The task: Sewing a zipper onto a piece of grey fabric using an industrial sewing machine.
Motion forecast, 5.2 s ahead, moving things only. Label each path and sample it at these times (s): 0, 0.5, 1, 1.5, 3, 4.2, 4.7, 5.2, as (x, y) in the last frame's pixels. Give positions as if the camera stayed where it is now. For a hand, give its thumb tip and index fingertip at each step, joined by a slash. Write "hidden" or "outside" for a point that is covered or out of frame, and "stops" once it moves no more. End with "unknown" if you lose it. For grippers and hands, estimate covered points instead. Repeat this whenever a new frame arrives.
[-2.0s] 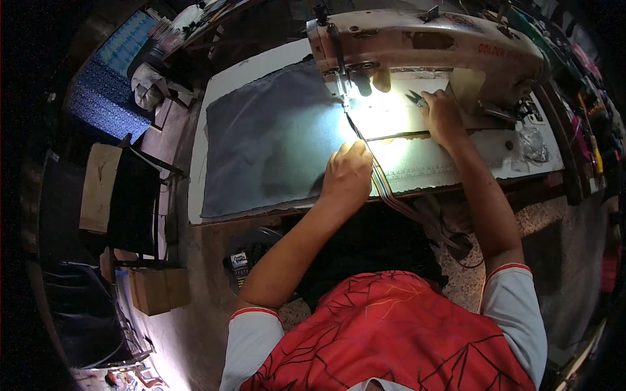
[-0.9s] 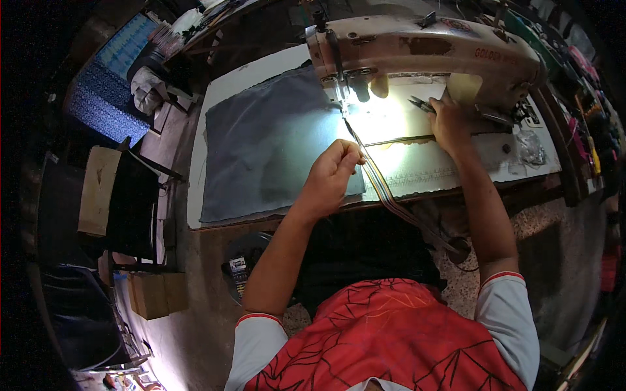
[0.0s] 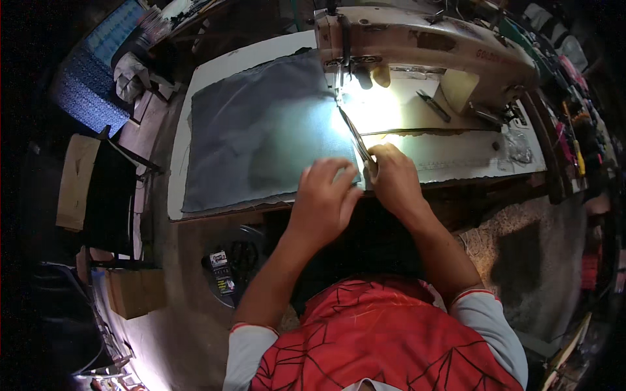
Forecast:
striped zipper tape: (367, 158) (373, 155) (371, 153) (371, 153) (376, 159) (360, 172) (358, 168) (356, 167)
left hand: (355, 197)/(354, 175) (341, 139)/(354, 126) (350, 149)/(357, 133) (353, 148)/(358, 132) (353, 148)/(357, 132) (347, 190)/(356, 177) (351, 203)/(358, 179) (350, 203)/(353, 180)
right hand: (371, 162)/(373, 155) (389, 170)/(379, 152) (389, 174)/(378, 156) (389, 173)/(377, 153) (397, 187)/(387, 164) (363, 201)/(364, 175) (363, 204)/(362, 173) (360, 207)/(361, 175)

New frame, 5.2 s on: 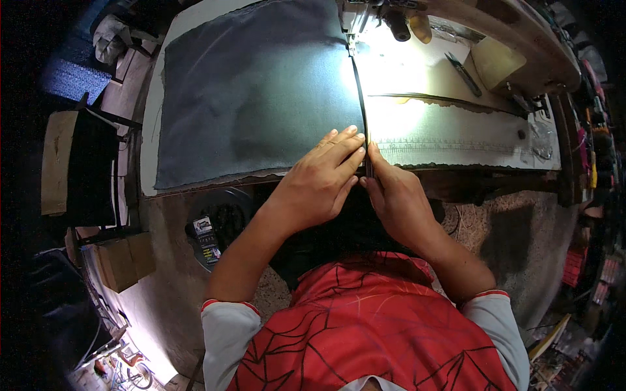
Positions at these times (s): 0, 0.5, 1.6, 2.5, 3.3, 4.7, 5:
grey fabric panel: (259, 96) (261, 95) (256, 82) (257, 66) (255, 52) (258, 32) (258, 32)
striped zipper tape: (366, 133) (368, 132) (364, 133) (362, 115) (360, 108) (374, 136) (376, 139)
left hand: (356, 178)/(362, 150) (349, 178)/(367, 153) (354, 118)/(358, 91) (348, 96)/(356, 77) (347, 109)/(352, 91) (331, 73)/(339, 61) (330, 70)/(341, 57)
right hand: (367, 182)/(371, 144) (374, 188)/(376, 146) (360, 195)/(371, 154) (354, 173)/(366, 136) (354, 149)/(362, 116) (356, 96)/(361, 70) (357, 97)/(360, 73)

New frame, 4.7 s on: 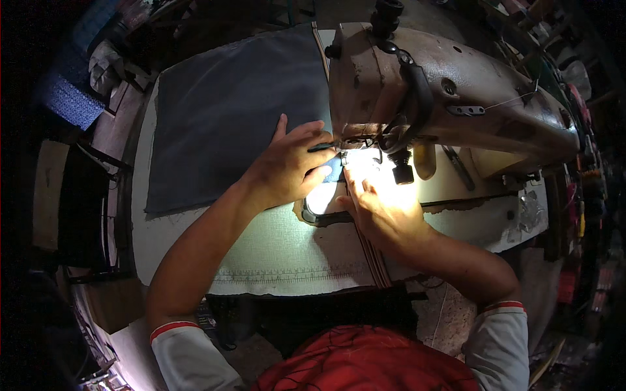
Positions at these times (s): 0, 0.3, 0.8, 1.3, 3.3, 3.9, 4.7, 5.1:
grey fabric panel: (243, 119) (242, 120) (242, 115) (242, 114) (241, 109) (241, 108) (214, 225) (225, 232)
striped zipper tape: (364, 239) (366, 245) (370, 254) (369, 254) (363, 211) (351, 168) (388, 221) (383, 221)
left hand: (321, 171)/(329, 156) (320, 169)/(331, 151) (318, 160)/(335, 140) (320, 155)/(332, 138) (324, 159)/(345, 145) (288, 130)/(283, 95) (329, 216)/(324, 176) (333, 199)/(333, 169)
right hand: (347, 198)/(352, 169) (348, 201)/(352, 173) (352, 198)/(348, 171) (352, 196)/(347, 170) (562, 166)/(568, 155) (348, 212)/(354, 181) (360, 178)/(354, 156) (357, 180)/(348, 166)

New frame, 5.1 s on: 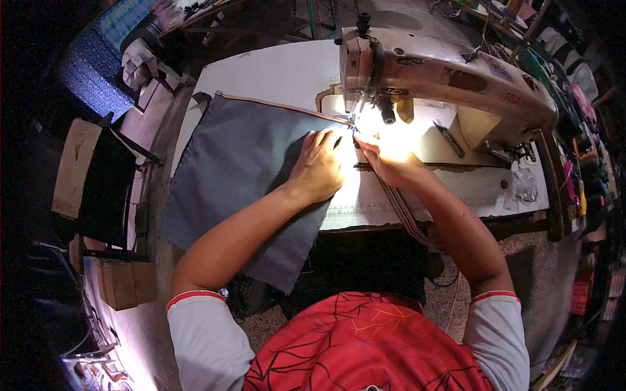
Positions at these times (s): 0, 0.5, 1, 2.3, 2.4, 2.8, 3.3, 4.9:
striped zipper tape: (389, 191) (393, 197) (388, 190) (396, 197) (396, 197) (397, 199) (382, 168) (375, 166)
left hand: (345, 162)/(346, 138) (348, 160)/(348, 141) (355, 154)/(352, 137) (342, 145)/(345, 139) (342, 149)/(346, 141) (348, 158)/(350, 138) (352, 161)/(353, 144) (351, 162)/(352, 147)
right hand: (365, 149)/(358, 140) (363, 153)/(358, 137) (362, 160)/(358, 140) (372, 149)/(356, 134) (373, 149)/(357, 135) (373, 156)/(358, 141) (370, 142)/(370, 131) (439, 139)/(443, 124)

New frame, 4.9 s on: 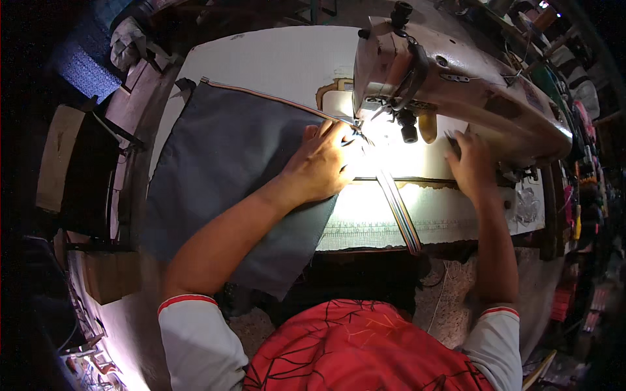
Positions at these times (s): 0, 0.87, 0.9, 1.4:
black thread snips: (455, 147) (367, 135) stops
left hand: (352, 170)/(354, 152) (353, 165)/(360, 140) stops
right hand: (447, 150)/(452, 135) (373, 145)/(378, 138) (373, 144)/(379, 138) (375, 142)/(382, 142)

